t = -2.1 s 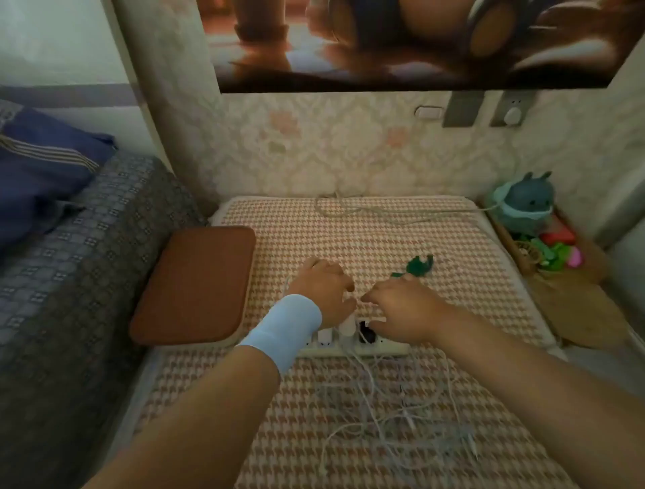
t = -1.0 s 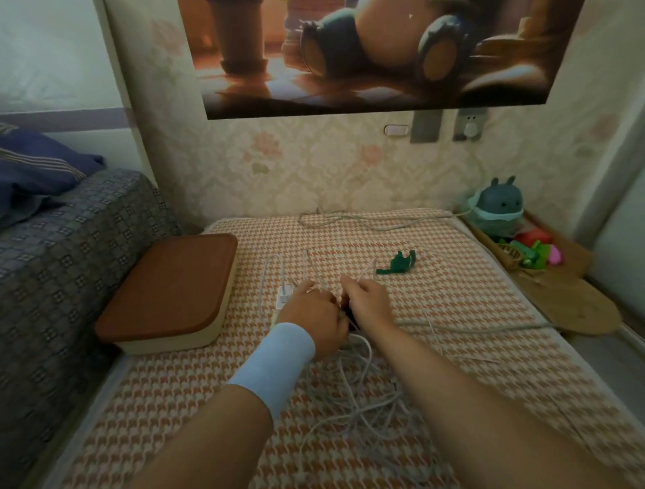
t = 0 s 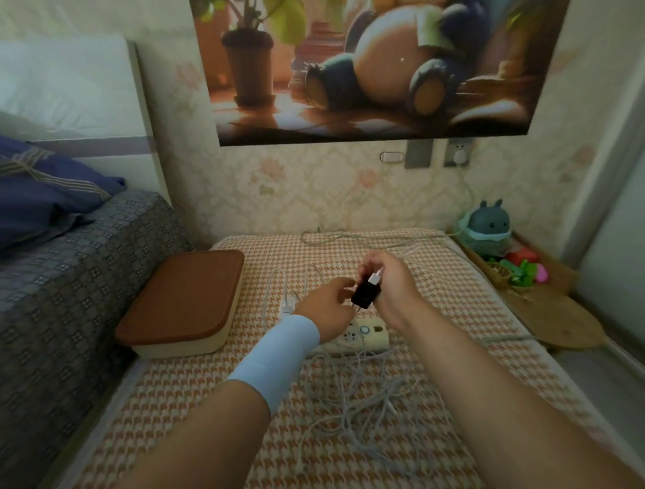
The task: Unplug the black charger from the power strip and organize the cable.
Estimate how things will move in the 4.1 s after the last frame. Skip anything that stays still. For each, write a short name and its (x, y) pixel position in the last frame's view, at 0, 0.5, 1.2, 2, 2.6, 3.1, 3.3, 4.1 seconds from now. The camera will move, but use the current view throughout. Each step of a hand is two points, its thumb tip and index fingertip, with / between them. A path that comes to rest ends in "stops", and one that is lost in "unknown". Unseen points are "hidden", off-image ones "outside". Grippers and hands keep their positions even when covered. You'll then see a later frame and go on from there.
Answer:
black charger: (366, 292) (333, 312) (241, 295) (321, 344) (249, 311) (270, 341) (286, 346) hidden
white charging cable: (377, 275) (364, 295) (269, 228) (356, 247) (265, 257) (302, 284) (302, 283) (291, 298)
left hand: (347, 307)/(354, 281) (338, 316)/(339, 306) (244, 294)/(245, 280) (339, 307)/(350, 319) (244, 268)/(267, 276) (282, 305)/(281, 322) (302, 303)/(305, 312) (279, 302)/(286, 313)
right hand: (366, 263)/(365, 271) (376, 277)/(371, 310) (371, 324)/(382, 350) (330, 264)/(320, 258) (338, 297)/(331, 309) (366, 285)/(364, 289) (368, 285)/(365, 290) (306, 330)/(299, 335)

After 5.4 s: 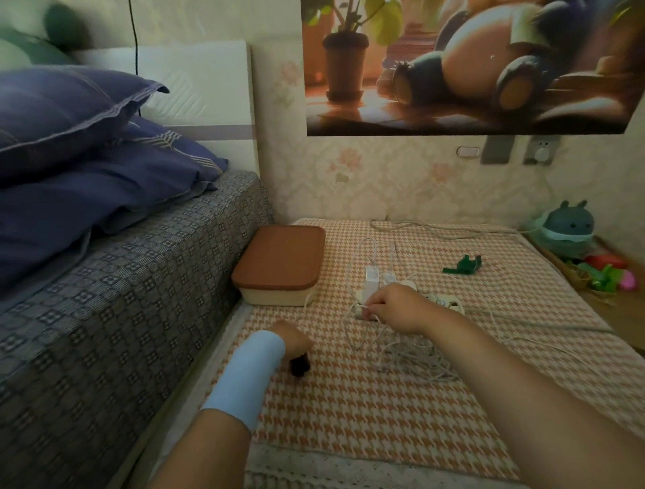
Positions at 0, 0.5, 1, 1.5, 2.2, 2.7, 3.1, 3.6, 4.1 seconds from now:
white charging cable: (348, 318) (369, 288) (388, 304) (388, 292) (363, 261) (345, 297) (351, 255) (380, 306) (387, 283)
left hand: (309, 340)/(293, 334) (345, 269)/(347, 270) (322, 275)/(329, 244) (359, 270)/(364, 279) (340, 245)/(355, 253) (354, 262)/(369, 272) (322, 242)/(339, 247) (337, 270)/(352, 231) (386, 272)/(371, 275)
right hand: (366, 305)/(362, 318) (385, 319)/(380, 321) (398, 304)/(429, 315) (417, 309)/(404, 296) (412, 352)/(391, 321) (400, 299)/(407, 326) (386, 327)/(385, 320) (389, 284)/(392, 300) (395, 306)/(394, 313)

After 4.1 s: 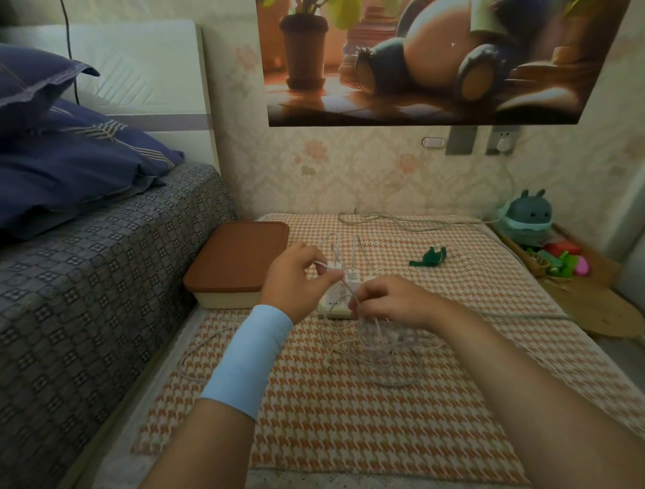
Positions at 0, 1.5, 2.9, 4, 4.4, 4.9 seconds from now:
white charging cable: (343, 282) (366, 298) (310, 279) (304, 266) (298, 284) (270, 295)
left hand: (340, 271)/(324, 275) (352, 301)/(346, 322) (297, 247)/(279, 273) (294, 253)/(297, 270) (272, 251)/(254, 275) (259, 262)/(245, 285)
right hand: (351, 307)/(351, 313) (364, 280)/(363, 278) (327, 315)/(326, 319) (332, 290)/(329, 270) (365, 284)/(355, 270) (314, 293)/(318, 300)

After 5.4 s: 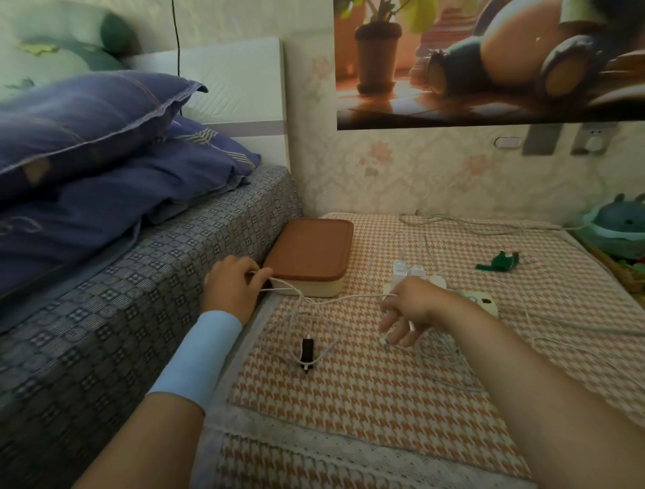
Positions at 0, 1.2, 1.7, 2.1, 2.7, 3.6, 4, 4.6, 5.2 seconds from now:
black charger: (307, 352) (351, 314) (437, 299) (507, 304) (602, 311) (562, 323) (628, 339) outside outside
white charging cable: (312, 302) (355, 300) (420, 284) (452, 265) (469, 300) (472, 284) (481, 307) (494, 314) (485, 308)
left hand: (270, 267)/(261, 277) (362, 301)/(349, 304) (448, 317)/(414, 235) (454, 270)/(474, 230) (440, 257)/(453, 264) (465, 285)/(488, 243) (454, 317)/(441, 258) (470, 313)/(456, 321) (487, 323)/(497, 315)
right hand: (387, 304)/(383, 311) (370, 315)/(362, 329) (428, 269)/(422, 282) (451, 274)/(455, 286) (507, 256)/(498, 272) (481, 267)/(478, 285) (506, 285)/(526, 302) (537, 315)/(535, 331) (487, 305)/(483, 311)

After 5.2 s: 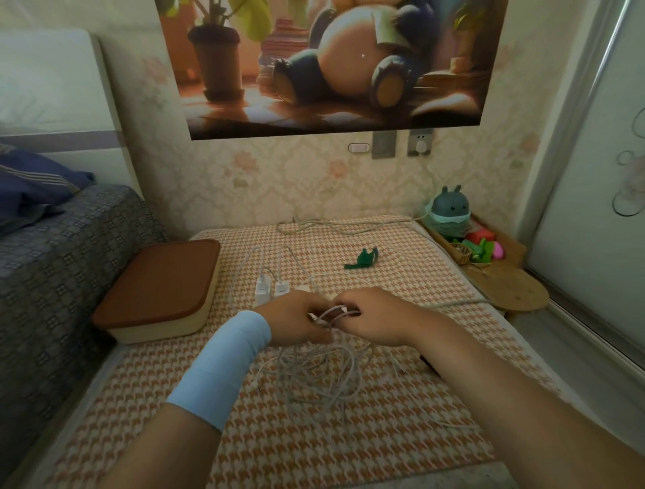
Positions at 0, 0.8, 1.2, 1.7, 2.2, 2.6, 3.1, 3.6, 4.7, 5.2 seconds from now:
black charger: (428, 364) (427, 363) (422, 368) (396, 357) stops
white charging cable: (331, 318) (292, 302) (318, 301) (320, 314) (298, 305) (275, 302) (298, 297) (326, 307) (274, 281) (275, 284)
left hand: (333, 333)/(343, 322) (190, 323)/(192, 321) (335, 303)/(336, 275) (297, 299)/(296, 318) (287, 342)/(279, 349) (252, 252)/(255, 263) (260, 232)/(269, 242) (269, 250)/(273, 262) (257, 271)/(267, 272) (210, 274)/(216, 263)
right hand: (330, 315)/(329, 321) (346, 280)/(348, 308) (324, 290)/(324, 313) (355, 305)/(359, 321) (323, 284)/(330, 301) (318, 278)/(312, 297) (277, 266)/(272, 327) (297, 354)/(311, 358) (305, 308)/(286, 278) (405, 263)/(389, 261)

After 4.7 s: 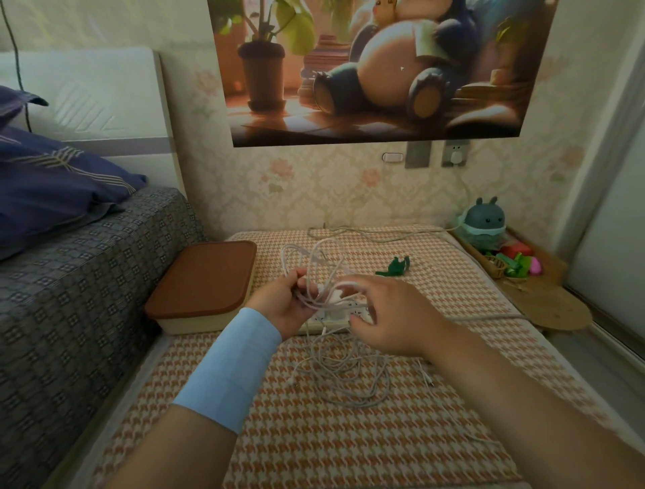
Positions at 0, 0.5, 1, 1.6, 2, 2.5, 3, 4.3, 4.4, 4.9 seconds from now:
black charger: (437, 364) (437, 364) (437, 364) (437, 364) (437, 364) (437, 364) (453, 368) (415, 363) (405, 366) (420, 348)
white charging cable: (317, 282) (316, 286) (329, 264) (338, 275) (342, 274) (331, 239) (376, 257) (353, 254) (349, 258) (351, 267)
left hand: (300, 273)/(310, 274) (257, 273)/(264, 263) (302, 246)/(315, 251) (277, 238)/(285, 231) (307, 213)/(317, 213) (280, 183)/(295, 191) (271, 259)/(263, 260) (336, 246)/(328, 252) (333, 243)/(330, 248) (325, 215)/(332, 234)
right hand: (347, 310)/(330, 280) (443, 273)/(427, 270) (370, 279)/(359, 252) (401, 288)/(407, 298) (391, 271)/(392, 271) (366, 290)/(369, 305) (386, 263)/(418, 275) (388, 291)/(399, 309) (384, 287)/(398, 300) (353, 269)/(347, 308)

